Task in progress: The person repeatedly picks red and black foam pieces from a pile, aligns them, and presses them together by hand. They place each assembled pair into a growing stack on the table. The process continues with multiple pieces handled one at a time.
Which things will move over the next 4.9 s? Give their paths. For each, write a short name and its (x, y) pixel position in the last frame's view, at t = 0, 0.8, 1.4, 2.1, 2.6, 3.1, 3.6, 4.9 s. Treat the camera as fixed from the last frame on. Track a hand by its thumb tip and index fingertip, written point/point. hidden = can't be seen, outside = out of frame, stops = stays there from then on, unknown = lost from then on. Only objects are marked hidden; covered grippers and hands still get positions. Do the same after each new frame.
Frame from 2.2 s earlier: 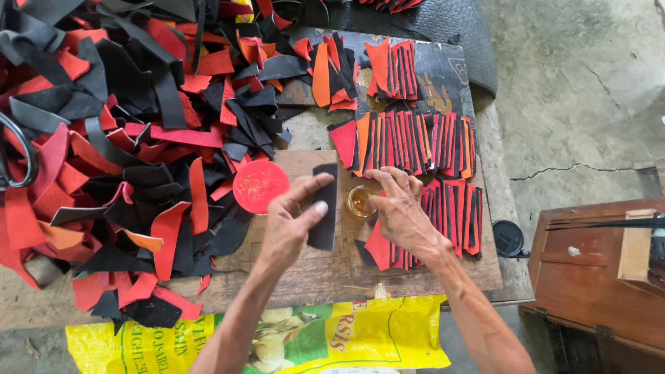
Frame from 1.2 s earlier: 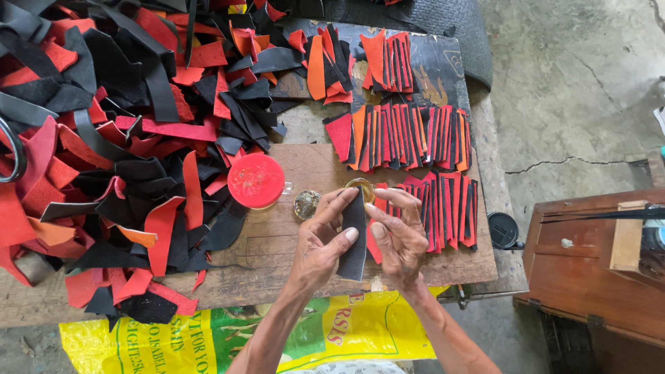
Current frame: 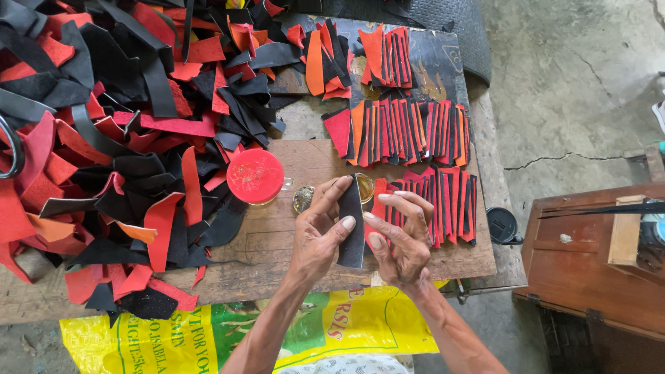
black foam strip: (351, 222) (347, 203) (339, 198) (331, 191) (331, 177) (364, 34) (370, 46) (374, 47)
orange foam strip: (314, 62) (314, 62) (314, 62) (314, 62) (314, 62) (314, 62) (314, 62) (332, 39)
left hand: (353, 222)/(348, 180) (358, 219)/(350, 180) (355, 219)/(339, 171) (348, 212)/(328, 166) (351, 196)/(331, 152) (366, 47)/(367, 21) (366, 59)/(367, 37) (322, 58)/(327, 45)
right hand: (369, 234)/(367, 214) (374, 233)/(368, 207) (364, 240)/(364, 214) (372, 244)/(369, 225) (369, 243)/(369, 208) (416, 215)/(417, 192) (407, 209)/(407, 189) (380, 200)/(372, 194)

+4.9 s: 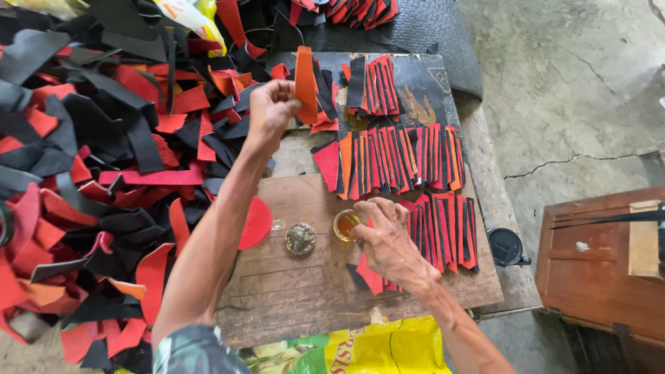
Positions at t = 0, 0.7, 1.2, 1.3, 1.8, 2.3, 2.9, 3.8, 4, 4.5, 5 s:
orange foam strip: (306, 85) (332, 274) (343, 283) (342, 280) (337, 273) (333, 259) (322, 251) (324, 255) (339, 277) (346, 278) (331, 262)
left hand: (298, 103)/(302, 90) (333, 281)/(330, 247) (344, 296)/(338, 248) (345, 293)/(337, 244) (341, 280)/(330, 235) (345, 277)/(332, 234) (338, 274)/(314, 222) (335, 279)/(320, 225) (348, 305)/(340, 242) (355, 304)/(346, 246) (346, 286)/(332, 230)
right hand: (365, 241)/(357, 236) (358, 258)/(362, 224) (361, 263)/(363, 233) (361, 268)/(359, 241) (358, 282)/(354, 254) (357, 288)/(351, 264) (353, 300)/(348, 278) (364, 306)/(355, 275) (360, 279)/(353, 238) (371, 267)/(364, 225) (357, 293)/(350, 252)

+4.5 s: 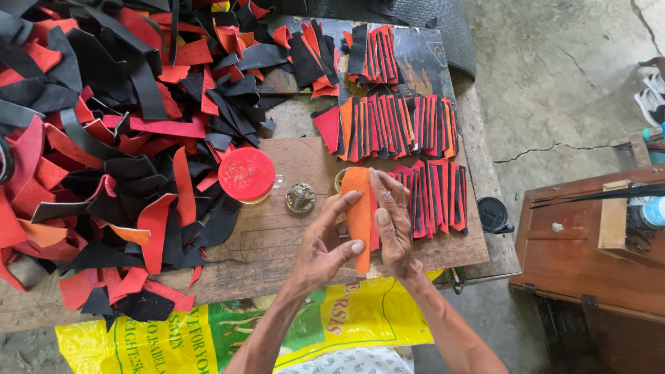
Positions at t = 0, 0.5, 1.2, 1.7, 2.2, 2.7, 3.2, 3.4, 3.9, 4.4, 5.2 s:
orange foam strip: (359, 218) (345, 201) (353, 205) (338, 111) (365, 38) (365, 30) (357, 43) stops
black tapered foam piece: (304, 61) (304, 61) (304, 61) (304, 61) (304, 61) (304, 61) (304, 61) (307, 42) (304, 54) (309, 132) (351, 202)
left hand: (365, 246)/(357, 194) (356, 230)/(344, 178) (340, 226)/(350, 188) (325, 138)/(333, 108) (355, 56)/(359, 36) (356, 62)/(360, 55) (321, 71)/(293, 53) (325, 64)/(300, 48) (299, 62)/(302, 46) (310, 154)/(309, 123) (355, 223)/(351, 178)
right hand: (381, 212)/(376, 174) (367, 236)/(361, 199) (388, 225)/(385, 196) (409, 206)/(413, 178) (398, 208)/(403, 181) (396, 203)/(402, 178) (385, 201)/(368, 182) (378, 195)/(353, 183) (379, 195)/(364, 191) (373, 193)/(360, 192) (369, 195)/(373, 168)

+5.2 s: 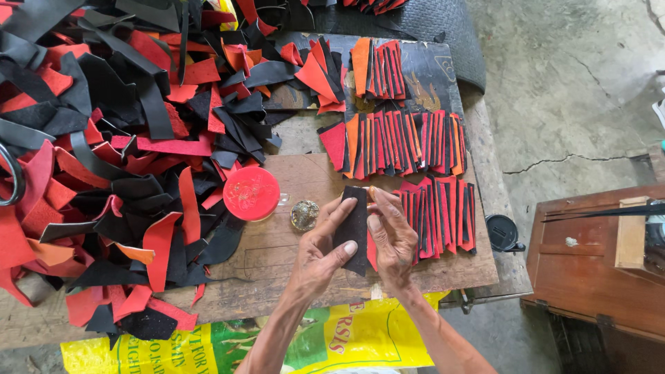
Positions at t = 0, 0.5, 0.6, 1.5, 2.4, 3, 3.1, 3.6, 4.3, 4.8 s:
black tapered foam piece: (352, 230) (349, 222) (346, 220) (356, 225) (341, 211) (334, 207) (334, 206) (343, 211) (339, 205) (368, 182)
left hand: (357, 248)/(353, 202) (353, 240)/(347, 195) (352, 236)/(344, 192) (362, 242)/(358, 199) (355, 233)/(339, 179) (345, 224)/(328, 177) (344, 223)/(328, 177) (351, 236)/(342, 184) (349, 230)/(336, 182) (343, 204)/(364, 161)
right hand: (371, 218)/(375, 192) (371, 234)/(365, 210) (369, 240)/(363, 217) (378, 228)/(379, 191) (368, 253)/(361, 222) (366, 255)/(360, 234) (367, 255)/(362, 233) (370, 240)/(359, 211) (376, 271)/(365, 244) (441, 211)/(439, 183)

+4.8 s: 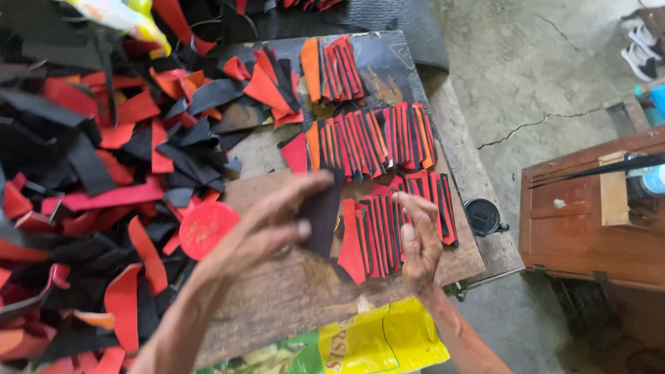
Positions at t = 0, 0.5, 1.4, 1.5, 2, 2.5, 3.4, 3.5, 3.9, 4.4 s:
black tapered foam piece: (321, 215) (411, 71) (403, 79) stops
red triangular foam piece: (266, 91) (266, 91) (271, 92) (270, 88) (270, 82) (256, 154) (292, 274) (295, 275) (303, 287) (314, 303)
left hand: (302, 238)/(319, 188) (399, 78)/(405, 62) (280, 100)/(260, 82) (282, 105)/(255, 78) (264, 86)/(253, 59) (240, 169)/(254, 150) (295, 274)/(296, 252) (298, 274)/(299, 254) (307, 274)/(308, 258) (317, 291)/(321, 263)
right hand: (407, 228)/(402, 199) (417, 231)/(419, 206) (380, 235)/(372, 216) (362, 233)/(348, 216) (344, 230)/(320, 226) (349, 239)/(330, 235) (345, 233)/(330, 230) (345, 233)/(330, 230) (327, 246)/(330, 211) (332, 238)/(341, 204)

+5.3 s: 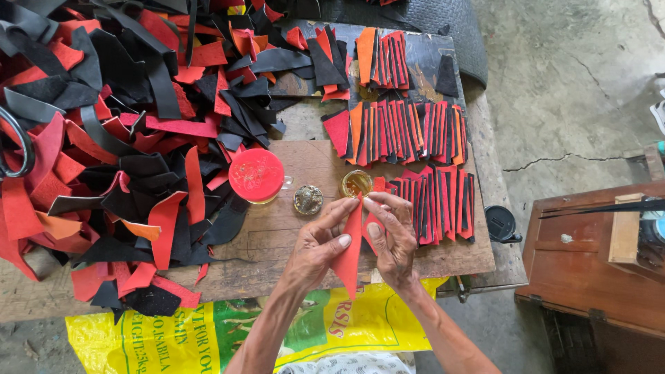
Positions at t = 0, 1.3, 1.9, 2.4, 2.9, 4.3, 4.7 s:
red triangular foam piece: (348, 245) (347, 237) (350, 226) (351, 225) (343, 209) (336, 203) (332, 201)
left hand: (350, 241)/(357, 202) (348, 233)/(349, 195) (357, 237)/(352, 193) (357, 236)/(352, 192) (351, 230)/(337, 178) (351, 229)/(326, 173) (346, 224)/(323, 173)
right hand: (369, 224)/(366, 200) (377, 238)/(367, 221) (371, 234)/(371, 198) (371, 233)/(370, 197) (367, 247)/(360, 220) (366, 249)/(362, 227) (368, 259)/(363, 239)

